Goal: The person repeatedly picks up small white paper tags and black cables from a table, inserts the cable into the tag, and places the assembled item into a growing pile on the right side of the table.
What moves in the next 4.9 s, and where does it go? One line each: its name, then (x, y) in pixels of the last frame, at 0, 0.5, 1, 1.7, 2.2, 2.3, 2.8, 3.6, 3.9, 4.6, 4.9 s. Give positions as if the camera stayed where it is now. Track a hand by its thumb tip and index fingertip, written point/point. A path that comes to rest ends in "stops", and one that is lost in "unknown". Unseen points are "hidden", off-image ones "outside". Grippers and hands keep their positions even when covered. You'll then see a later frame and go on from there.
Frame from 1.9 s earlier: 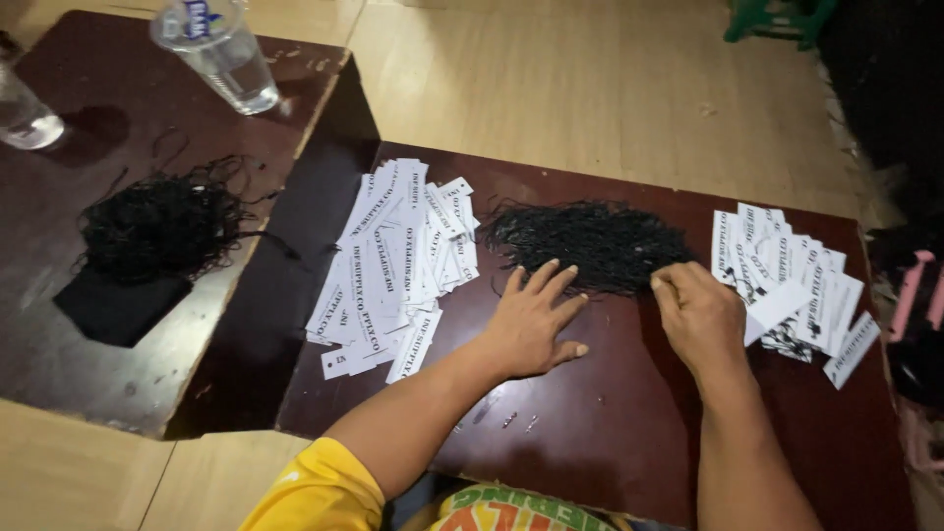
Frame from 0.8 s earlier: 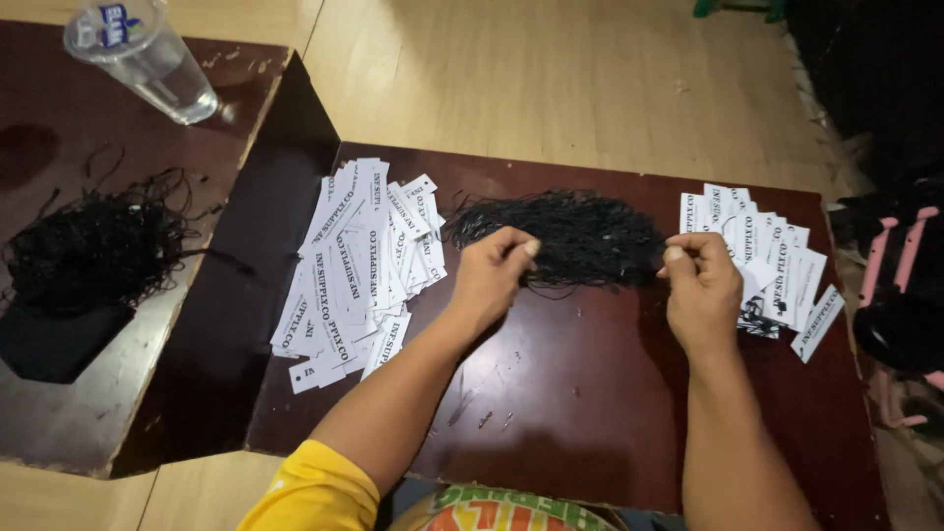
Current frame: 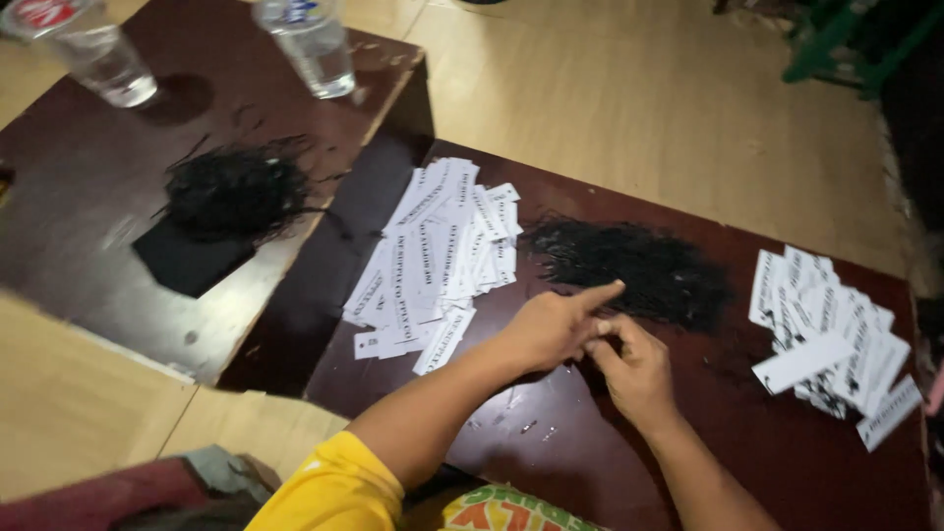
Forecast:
white paper tag: hidden hidden hidden (460, 283) (492, 271) (490, 277) (513, 296) (513, 296) (516, 300) (500, 319) (507, 301)
thin black cable: (596, 333) (598, 332) (588, 321) (495, 296) (509, 293) (511, 289) (528, 283) (533, 275) (534, 279) (525, 297) (533, 305)
left hand: (604, 325)/(620, 287) (520, 241)/(500, 206) (481, 214)/(486, 216) (452, 237)/(449, 217) (482, 254)/(481, 251) (481, 251)/(481, 252) (523, 278)/(520, 261) (523, 275)/(533, 252) (525, 278)/(534, 256) (526, 283)/(528, 287) (524, 285)/(527, 289)
right hand: (592, 341)/(596, 332) (599, 328)/(598, 332) (589, 320)/(589, 325) (502, 291)/(502, 296) (510, 288)/(513, 286) (516, 284)/(516, 288) (533, 272)/(534, 281) (538, 269)/(537, 277) (538, 269)/(539, 274) (531, 289)/(531, 293) (536, 295)/(537, 284)

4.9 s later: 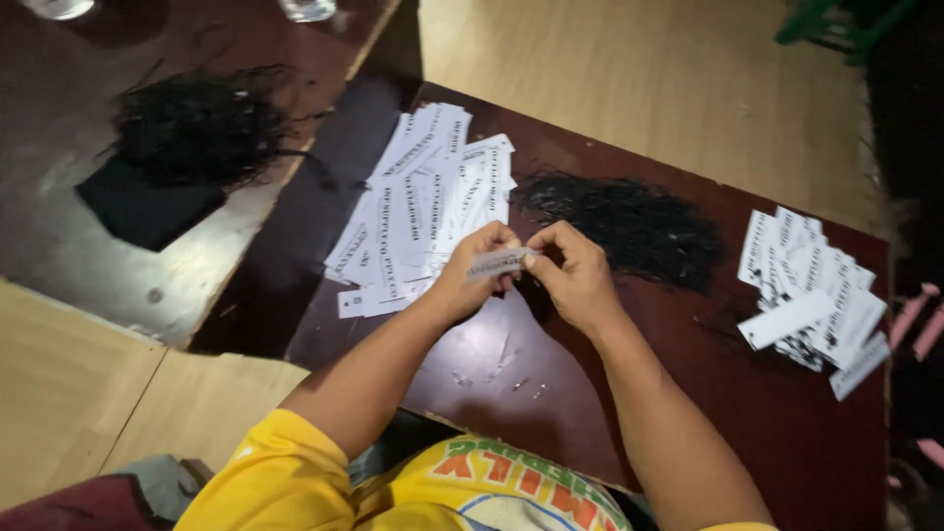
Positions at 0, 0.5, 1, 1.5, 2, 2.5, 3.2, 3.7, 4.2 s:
white paper tag: (499, 263) (665, 235) (739, 260) (746, 260) (870, 296) (860, 301) hidden hidden hidden
thin black cable: (525, 267) (609, 284) (632, 285) (633, 279) (757, 348) hidden hidden hidden hidden
left hand: (515, 246)/(518, 250) (558, 271)/(558, 281) (543, 272)/(532, 276) (545, 253)/(537, 251) (541, 264)/(537, 257) (552, 271)/(552, 265) (565, 285)/(558, 281) (625, 304)/(617, 297) (618, 304)/(618, 291)
right hand: (529, 257)/(531, 246) (668, 275)/(671, 273) (729, 300)/(733, 301) (737, 302)/(751, 295) (844, 327)/(855, 324) (730, 299)/(734, 294) (663, 299)/(670, 295) (658, 297)/(667, 291) (653, 301)/(659, 298)

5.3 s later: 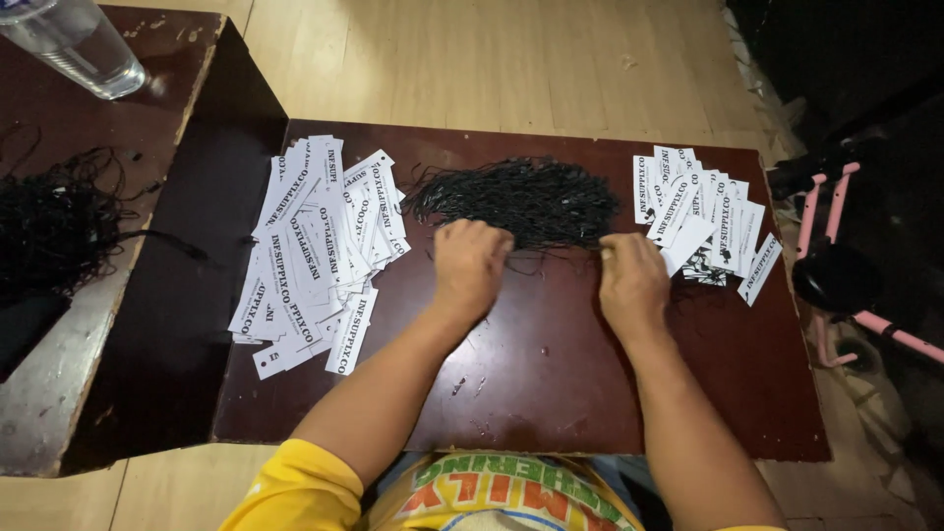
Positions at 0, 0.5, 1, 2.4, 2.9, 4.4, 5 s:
white paper tag: hidden hidden hidden hidden hidden (397, 238) (495, 268)
thin black cable: (558, 246) (525, 257) (515, 292) (362, 303) (361, 308) (403, 276) (485, 271)
left hand: (511, 243)/(507, 243) (488, 231)/(488, 233) (535, 285)/(542, 263) (341, 247)/(296, 247) (314, 246)/(290, 242) (387, 218)/(381, 204) (500, 259)/(501, 237)
right hand: (606, 251)/(603, 248) (575, 269)/(566, 269) (533, 297)/(530, 292) (417, 264)/(416, 267) (415, 269)/(414, 272) (454, 246)/(454, 247) (522, 250)/(518, 256)

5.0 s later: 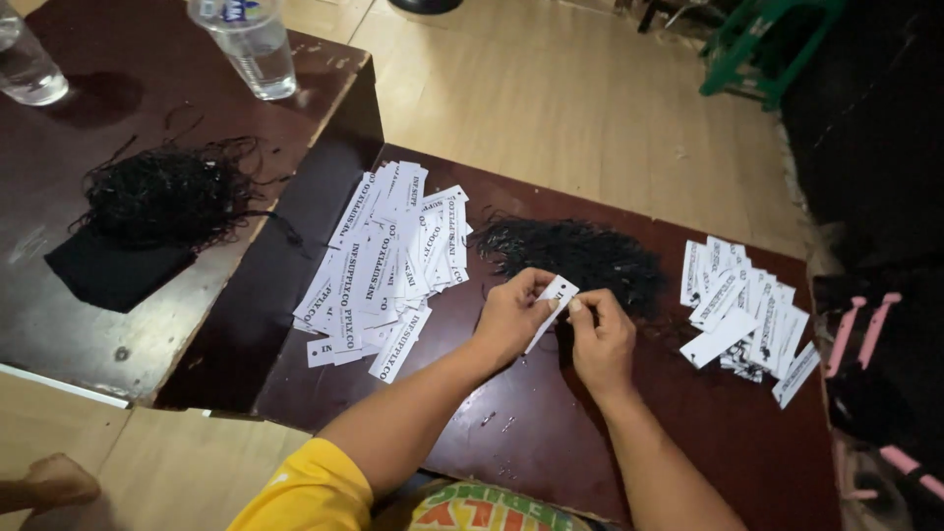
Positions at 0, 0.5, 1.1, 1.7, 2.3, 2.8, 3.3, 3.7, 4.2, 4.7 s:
white paper tag: (549, 311) (558, 317) (532, 337) (526, 336) (530, 316) (547, 278) (596, 251) (522, 257) (603, 262) (555, 276)
thin black cable: (571, 308) (568, 313) (558, 311) (554, 315) (555, 320) (554, 315) (565, 291) (574, 301) (575, 317) (581, 318)
left hand: (555, 304)/(559, 284) (562, 313)/(568, 297) (554, 299)/(559, 308) (552, 311)/(555, 316) (557, 317)/(558, 319) (536, 288)/(544, 288) (535, 278)/(530, 278) (547, 304)/(541, 304) (590, 367)/(574, 370) (575, 383)/(566, 381)
right hand: (579, 300)/(574, 305) (572, 307)/(571, 311) (564, 310)/(570, 312) (560, 315)/(565, 306) (563, 316)/(567, 306) (572, 310)/(575, 307) (604, 291)/(609, 290) (613, 286)/(619, 285) (568, 309)/(574, 294) (589, 302)/(585, 290)

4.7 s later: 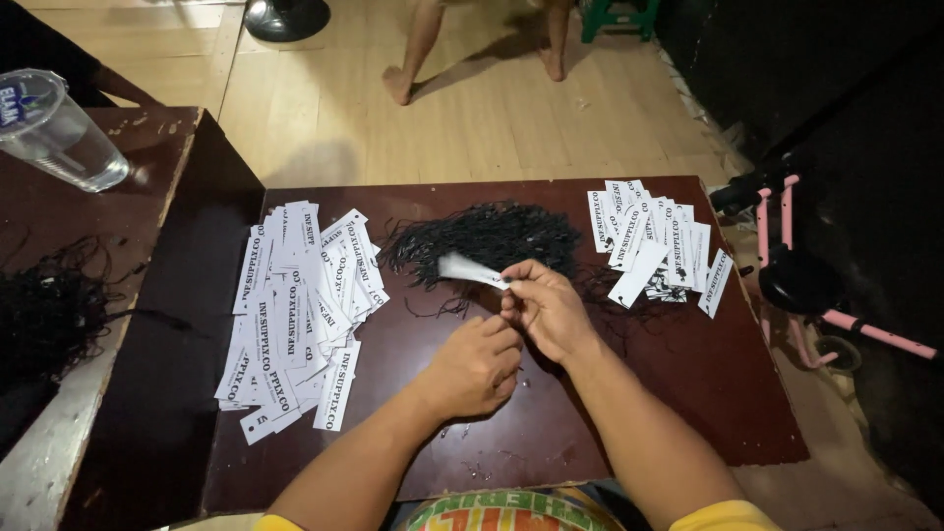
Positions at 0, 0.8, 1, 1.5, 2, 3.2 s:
white paper tag: (472, 271) (702, 248) (699, 248) hidden hidden hidden
thin black cable: (506, 305) (650, 310) hidden hidden hidden hidden
thin black cable: hidden hidden hidden hidden (522, 300) (511, 282)
left hand: (516, 371)/(506, 372) (485, 309)/(482, 281) (478, 306)/(478, 282) (433, 276)/(436, 265) (506, 337)/(498, 329) (441, 269)/(440, 271)
right hand: (512, 286)/(505, 275) (689, 277)/(698, 272) (681, 277)/(689, 270) (545, 311)/(547, 312) (543, 310)/(549, 302) (578, 289)/(580, 293)

